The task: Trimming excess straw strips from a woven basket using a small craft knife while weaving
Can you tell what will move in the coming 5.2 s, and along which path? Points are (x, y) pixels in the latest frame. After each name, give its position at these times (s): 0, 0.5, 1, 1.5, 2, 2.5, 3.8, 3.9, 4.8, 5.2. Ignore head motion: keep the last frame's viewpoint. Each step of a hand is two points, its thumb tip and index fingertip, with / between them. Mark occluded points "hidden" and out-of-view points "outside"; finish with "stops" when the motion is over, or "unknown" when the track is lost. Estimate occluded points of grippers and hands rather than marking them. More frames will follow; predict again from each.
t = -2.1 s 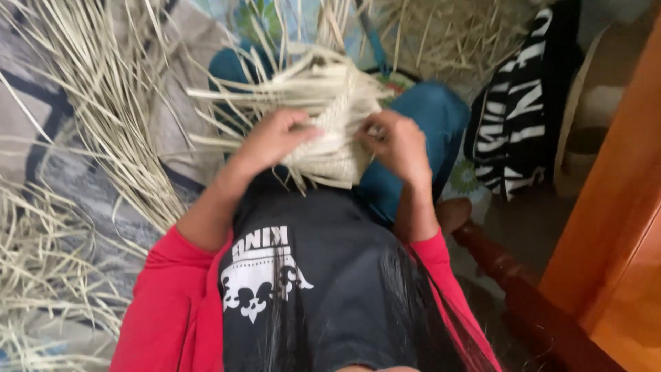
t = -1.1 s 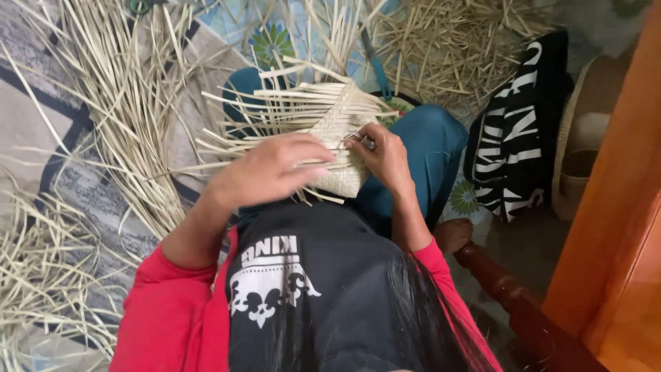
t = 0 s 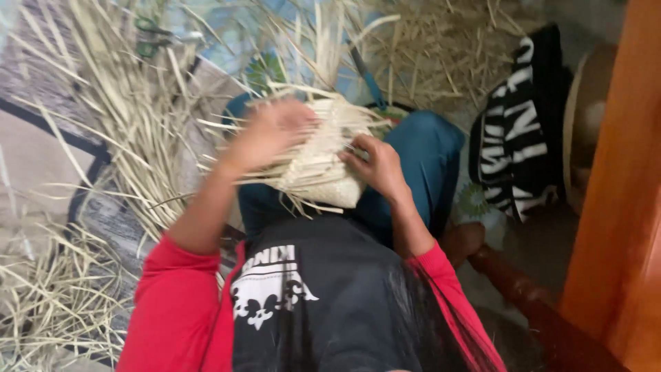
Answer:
woven straw basket: (324, 153) (323, 147) (327, 150) (332, 161) (343, 156) (360, 147) (350, 142) (351, 143) (357, 151) (368, 154)
blue-handled craft knife: (366, 74) (366, 74) (366, 74) (366, 74) (366, 74) (366, 74) (360, 48) (357, 48) (413, 55) (407, 131)
small white wrapped needle tool: (358, 153) (354, 147) (359, 152) (374, 164) (434, 117) (479, 168) (460, 179) stops
left hand: (303, 135)/(311, 117) (284, 79)/(292, 78) (329, 115)/(331, 87) (332, 136)/(338, 140) (336, 133)/(339, 126) (334, 127)/(337, 110) (341, 127)/(349, 121) (345, 128)/(352, 121) (372, 108)/(368, 122) (385, 128)/(378, 134)
right hand: (341, 156)/(353, 150) (339, 153)/(348, 147) (341, 163)/(348, 154) (347, 183)/(352, 172) (417, 117)/(409, 111) (450, 143)/(450, 139) (367, 65)/(369, 57) (369, 63)/(368, 57) (420, 64)/(417, 66) (402, 141)/(410, 141)

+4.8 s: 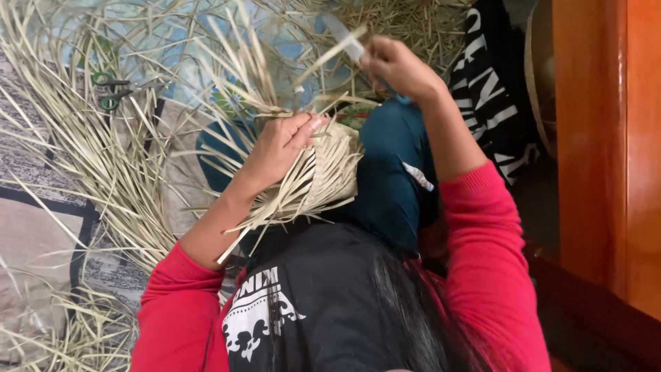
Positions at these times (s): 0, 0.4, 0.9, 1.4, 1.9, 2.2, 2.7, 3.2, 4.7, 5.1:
woven straw basket: (318, 165) (330, 166) (331, 166) (330, 158) (327, 152) (335, 147) (339, 149) (335, 145) (334, 141) (337, 135)
blue-handled craft knife: (359, 56) (370, 132) (366, 136) (358, 146) (367, 155) (406, 83) (369, 117) (364, 134) (367, 123) (366, 138)
left hand: (320, 122)/(324, 134) (339, 137)/(335, 144) (336, 143)/(340, 141) (333, 143)/(339, 138) (324, 121)/(327, 121) (334, 122)/(337, 121) (343, 129)/(346, 131) (339, 131)/(340, 132) (338, 132)/(339, 137) (339, 142)/(340, 143)
right hand: (366, 64)/(365, 66) (359, 145)/(370, 142) (361, 144)/(374, 149) (357, 154)/(371, 162) (366, 166)/(372, 173) (401, 94)/(406, 94) (368, 120)/(372, 138) (365, 140)/(381, 160) (364, 127)/(375, 145) (365, 144)/(383, 161)

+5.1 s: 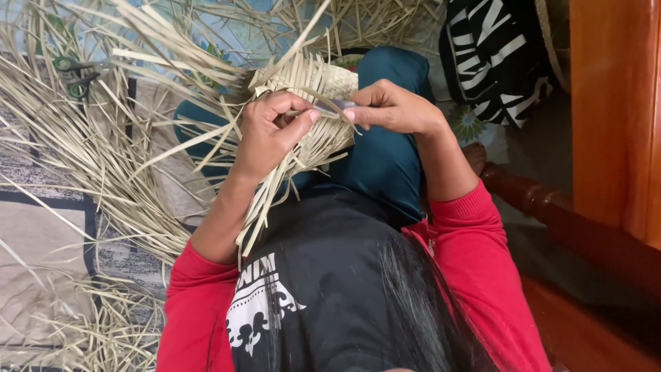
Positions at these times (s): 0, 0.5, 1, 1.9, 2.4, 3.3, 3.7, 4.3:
woven straw basket: (310, 109) (306, 109) (295, 94) (296, 84) (298, 84) (317, 85) (311, 93) (309, 89)
blue-handled craft knife: (346, 106) (347, 121) (320, 115) (320, 115) (323, 119) (336, 138) (379, 55) (350, 99)
left hand: (313, 117)/(316, 119) (297, 99)/(301, 108) (298, 83)/(304, 96) (283, 91)/(277, 78) (277, 91)/(275, 79) (320, 132)/(318, 130) (300, 117)/(306, 101) (309, 112)/(309, 105)
right hand: (345, 115)/(370, 131) (351, 134)/(368, 141) (312, 124)/(333, 136) (318, 126)/(330, 138) (320, 129)/(336, 148) (341, 149)/(367, 155) (367, 86)/(374, 83) (350, 110)/(358, 120)

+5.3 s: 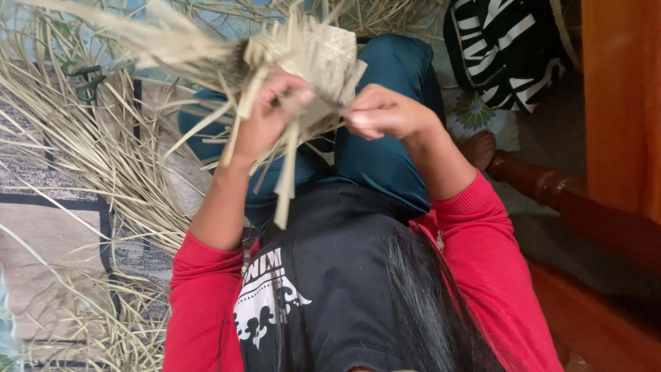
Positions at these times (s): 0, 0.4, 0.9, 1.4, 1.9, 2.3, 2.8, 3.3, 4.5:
woven straw basket: (308, 70) (300, 75) (301, 79) (300, 97) (306, 99) (310, 97) (309, 98) (300, 91) (302, 86)
blue-handled craft knife: (339, 106) (337, 87) (349, 83) (364, 79) (369, 97) (364, 111) (350, 132) (377, 52) (375, 82)
left hand: (309, 97)/(309, 89) (283, 82)/(281, 81) (302, 120)/(310, 112) (317, 123)/(312, 127) (317, 120)/(312, 124) (315, 122)/(311, 118) (320, 122)/(318, 116) (310, 99)/(303, 105) (313, 100)/(307, 101)
right hand: (355, 116)/(383, 131) (330, 108)/(329, 109) (321, 134)/(327, 134) (363, 92)/(374, 104) (370, 103)/(385, 124) (366, 119)/(388, 134) (361, 138)/(386, 147) (382, 66)/(387, 76) (371, 91)/(398, 100)

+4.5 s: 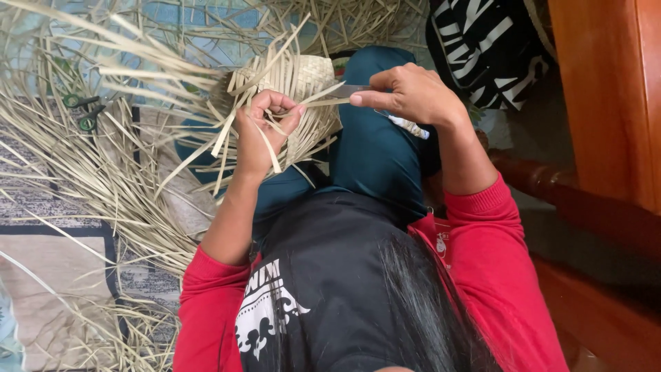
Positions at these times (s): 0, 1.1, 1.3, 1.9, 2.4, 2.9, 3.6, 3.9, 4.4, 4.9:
woven straw basket: (289, 98) (296, 101) (297, 97) (271, 94) (257, 100) (262, 98) (261, 93) (267, 88) (272, 84) (275, 68)
blue-handled craft knife: (359, 91) (356, 121) (345, 137) (297, 89) (294, 99) (288, 126) (294, 138) (292, 134) (296, 123) (296, 108)
left hand: (300, 111)/(295, 112) (297, 120)/(299, 105) (301, 111)/(304, 95) (266, 116)/(249, 69) (256, 136)/(200, 108) (267, 139)/(222, 111) (267, 144)/(209, 121) (288, 155)/(258, 135) (285, 117)/(281, 119) (287, 103)/(287, 100)
right hand: (355, 99)/(383, 106) (364, 121)/(386, 132) (352, 136)/(377, 144) (292, 115)/(293, 92) (286, 123)/(299, 94) (277, 146)/(277, 141) (281, 139)/(282, 149) (271, 131)/(283, 143) (276, 147)/(291, 147) (286, 126)/(289, 122)

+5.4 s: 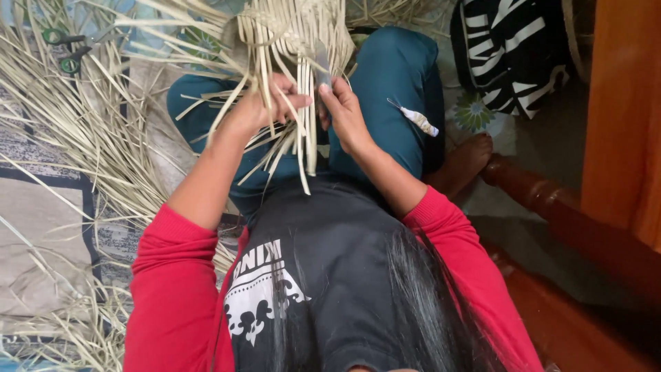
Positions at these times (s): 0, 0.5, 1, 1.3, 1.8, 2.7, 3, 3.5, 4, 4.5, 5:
woven straw basket: (294, 36) (298, 36) (307, 40) (307, 40) (306, 41) (303, 38) (303, 39) (303, 40) (306, 35) (309, 37) (298, 41)
blue-handled craft knife: (323, 81) (340, 128) (348, 125) (349, 127) (352, 119) (350, 103) (345, 107) (327, 114) (333, 103) (334, 103) (321, 111)
left hand: (307, 102)/(293, 109) (318, 87)/(312, 84) (329, 91)/(323, 82) (329, 90)/(323, 83) (330, 96)/(325, 88) (328, 87)/(322, 83) (327, 89)/(322, 82) (328, 86)/(319, 86) (323, 73)/(343, 59) (321, 71)/(349, 62) (306, 82)/(328, 92)
right hand: (324, 89)/(317, 91) (347, 111)/(336, 128) (347, 118)/(344, 137) (347, 119)/(350, 138) (351, 116)/(351, 136) (344, 115)/(351, 127) (347, 114)/(352, 133) (332, 130)/(335, 143) (327, 115)/(325, 122) (338, 110)/(339, 135) (330, 130)/(335, 145)

